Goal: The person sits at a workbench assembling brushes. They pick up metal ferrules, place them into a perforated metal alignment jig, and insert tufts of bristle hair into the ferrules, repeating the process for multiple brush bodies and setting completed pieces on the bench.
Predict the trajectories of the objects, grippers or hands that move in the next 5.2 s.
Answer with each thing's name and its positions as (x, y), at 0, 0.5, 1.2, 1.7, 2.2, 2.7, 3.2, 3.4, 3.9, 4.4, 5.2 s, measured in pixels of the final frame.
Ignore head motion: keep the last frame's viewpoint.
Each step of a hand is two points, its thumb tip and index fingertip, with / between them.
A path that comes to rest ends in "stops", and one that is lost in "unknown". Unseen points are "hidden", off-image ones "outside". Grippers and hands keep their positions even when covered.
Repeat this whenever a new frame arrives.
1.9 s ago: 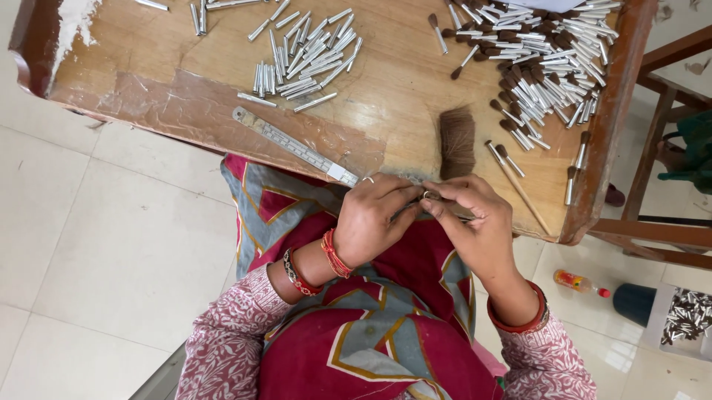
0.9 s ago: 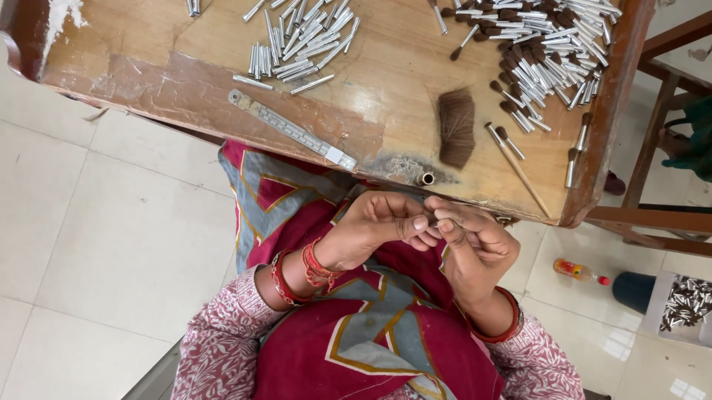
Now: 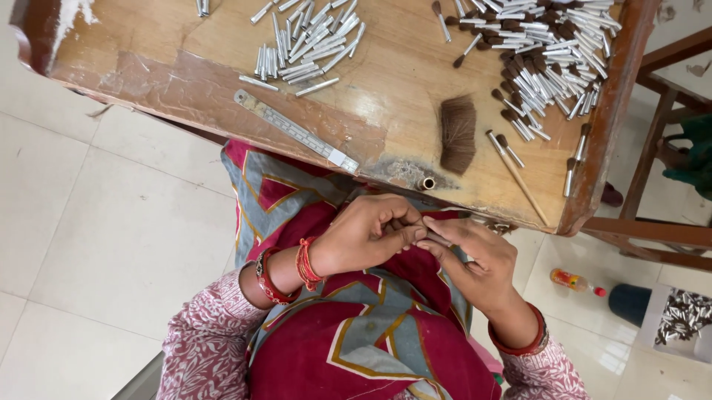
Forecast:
tuft of brown bristles: (436, 236) (438, 223) (437, 220) (439, 221) (441, 220) (441, 225) (437, 226) (439, 232) (437, 236) (436, 227) (443, 233)
left hand: (418, 233)/(417, 231) (390, 193)/(390, 191) (310, 49)/(306, 49) (291, 36)/(288, 37) (270, 36)/(278, 19) (275, 37)/(285, 27) (408, 213)/(415, 203) (412, 216)/(412, 206) (414, 219)/(412, 212) (410, 211)/(402, 202) (411, 217)/(403, 208)
right hand: (427, 245)/(432, 220) (440, 234)/(435, 223) (443, 228)/(442, 216) (447, 232)/(447, 219) (450, 231)/(450, 219) (449, 234)/(450, 222) (450, 231)/(450, 222) (445, 232)/(446, 223) (441, 235)/(443, 225) (437, 233)/(438, 217) (434, 247)/(450, 208)

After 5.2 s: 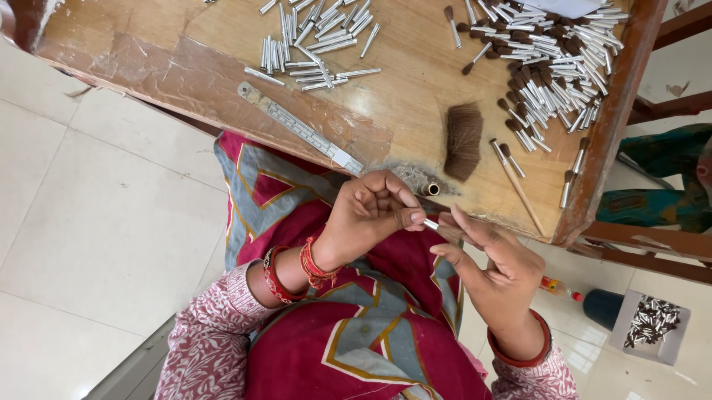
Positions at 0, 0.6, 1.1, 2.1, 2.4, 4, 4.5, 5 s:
tuft of brown bristles: (447, 231) (448, 235) (461, 232) (477, 274) (463, 268) hidden hidden hidden
silver metal ferrule: (429, 223) (435, 229) (447, 226) (484, 255) (473, 250) (394, 201) (397, 185) (401, 164)
clear plastic bag of ferrules: hidden hidden hidden (455, 360) (455, 360) (629, 326) hidden hidden
left hand: (415, 214)/(408, 205) (419, 219)/(413, 210) (431, 221)/(424, 212) (488, 251)/(484, 252) (476, 245)/(469, 247) (386, 197)/(392, 194) (393, 179)/(398, 177) (395, 165)/(400, 160)
right hand: (439, 245)/(457, 207) (445, 242)/(457, 220) (437, 253)/(471, 221) (544, 314)/(576, 313) (457, 361)/(467, 371) outside unknown

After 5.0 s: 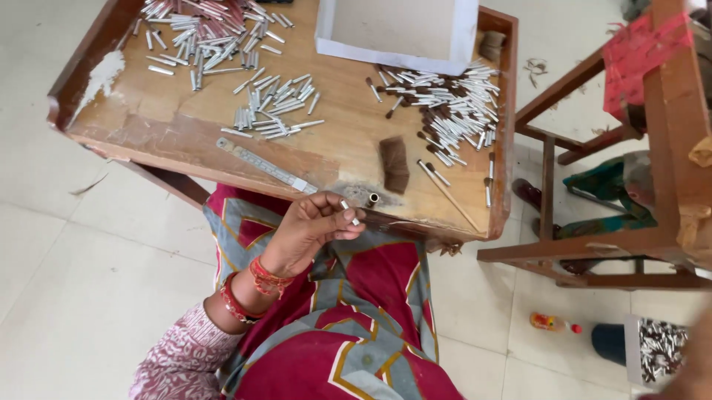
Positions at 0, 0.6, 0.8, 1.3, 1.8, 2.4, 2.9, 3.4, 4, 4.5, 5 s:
tuft of brown bristles: hidden hidden hidden hidden hidden hidden hidden hidden (366, 242) (339, 221) (336, 217)
silver metal ferrule: (350, 213) (318, 200) (310, 191) (359, 213) (373, 223) (376, 222) (381, 236) (384, 237) (376, 238) (350, 227) (347, 223)
wooden stick with metal tip: (449, 198) (441, 190) (444, 204) (411, 255) (408, 251) (451, 212) (459, 218) stops
steel ruler: (266, 166) (266, 166) (266, 166) (266, 166) (266, 166) (266, 166) (266, 166) (266, 166) (266, 166) (269, 173) (284, 179)
left hand: (345, 214)/(350, 211) (313, 205)/(316, 200) (303, 196)/(305, 192) (353, 215)/(353, 208) (369, 225)/(368, 219) (372, 231)/(372, 218) (380, 246)/(379, 234) (382, 247)/(380, 235) (364, 263)/(367, 250) (302, 218)/(308, 192) (309, 221)/(318, 199)
right hand: (636, 260)/(636, 258) (448, 199)/(459, 190) (446, 200)/(451, 193) (405, 250)/(396, 233) (399, 247)/(390, 232) (443, 203)/(442, 196) (388, 238)/(387, 227) (391, 235)/(393, 230) (380, 247)/(381, 245) (351, 234)/(353, 223) (351, 230)/(349, 218)

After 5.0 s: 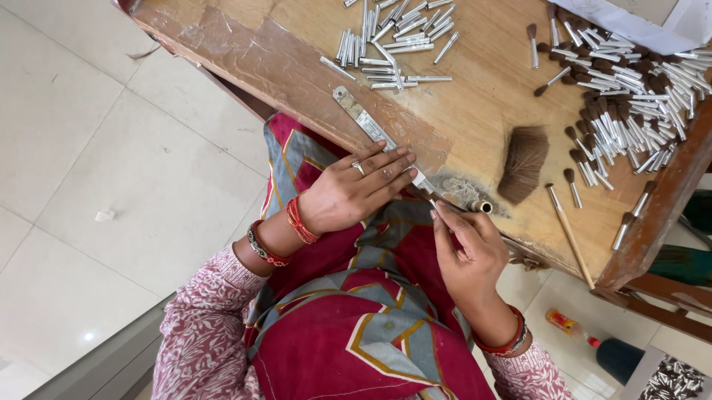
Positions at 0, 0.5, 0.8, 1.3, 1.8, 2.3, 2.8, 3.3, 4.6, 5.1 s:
small brass bristle-shaping cup: (483, 207) (483, 207) (483, 207) (483, 207) (483, 207) (483, 207) (483, 207) (483, 207) (483, 207) (494, 219)
tuft of brown bristles: (426, 196) (428, 200) (454, 208) (557, 162) stops
silver metal ferrule: (435, 206) (436, 211) (466, 220) (560, 183) stops
tuft of brown bristles: hidden hidden hidden hidden hidden hidden (504, 219) (501, 225) (501, 257) (495, 224)
left hand: (392, 192)/(413, 170) (394, 197)/(415, 175) (414, 204)/(422, 177) (523, 176)/(548, 129) (518, 196)/(566, 141) (507, 197)/(560, 144) (512, 184)/(568, 139) (470, 184)/(479, 149) (464, 238)/(470, 236) (474, 221)/(493, 207)
right hand: (437, 215)/(442, 203) (441, 221)/(443, 210) (471, 227)/(479, 216) (552, 232)/(547, 213) (534, 236)/(522, 216) (519, 226)/(522, 218) (515, 235)/(513, 226) (506, 235)/(509, 223) (504, 262)/(509, 252) (502, 228)/(502, 219)

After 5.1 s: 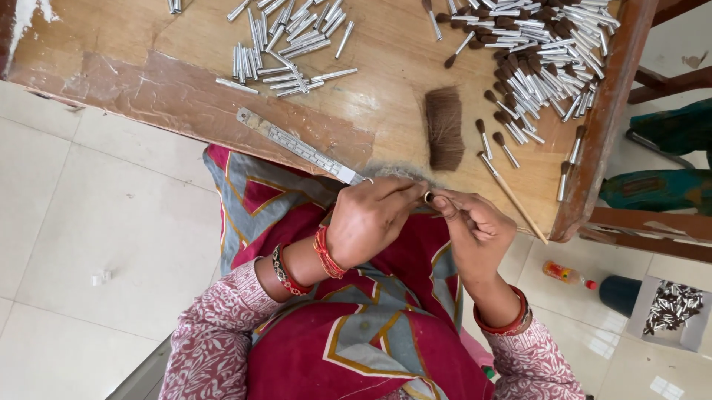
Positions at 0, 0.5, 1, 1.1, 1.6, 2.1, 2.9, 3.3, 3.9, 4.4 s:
left hand: (411, 203)/(424, 186) (413, 209)/(425, 190) (408, 215)/(423, 165) (409, 215)/(422, 166) (302, 89)/(299, 76) (300, 86)/(303, 83) (362, 143)/(368, 118) (415, 215)/(414, 190) (432, 214)/(424, 187) (419, 202)/(420, 187)
right hand: (443, 202)/(442, 193) (429, 217)/(440, 186) (426, 224)/(437, 194) (424, 223)/(448, 186) (421, 198)/(430, 184) (419, 198)/(424, 188) (427, 202)/(431, 185) (430, 206)/(434, 190) (438, 209)/(439, 189) (434, 210)/(443, 179)

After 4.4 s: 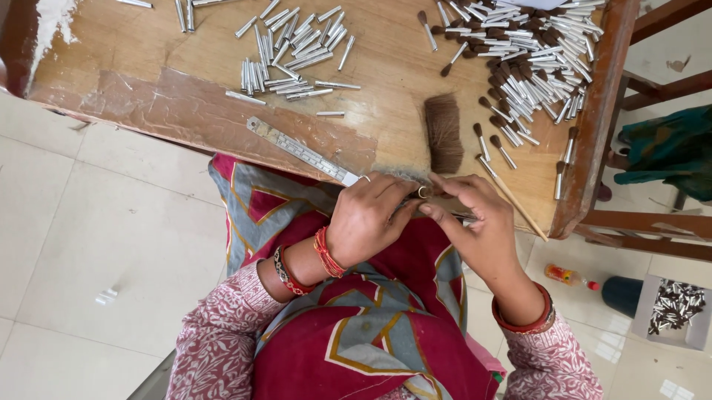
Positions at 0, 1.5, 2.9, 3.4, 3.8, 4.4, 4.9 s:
tuft of brown bristles: (438, 201) (425, 233) (423, 228) (433, 229) (432, 237) (427, 241) (429, 228)
silver metal ferrule: (330, 113) (330, 113) (318, 110) (409, 214) (418, 233) (416, 238) (415, 223)
left hand: (413, 204)/(412, 190) (415, 235)/(423, 239) (326, 114)/(323, 111) (398, 212)/(405, 207) (408, 224)/(407, 220) (407, 225)/(408, 225) (404, 216)/(403, 213)
right hand: (427, 211)/(434, 181) (438, 238)/(437, 229) (437, 230)/(431, 218) (444, 234)/(441, 225) (441, 238)/(439, 229) (432, 240)/(435, 231) (433, 231)/(431, 212)

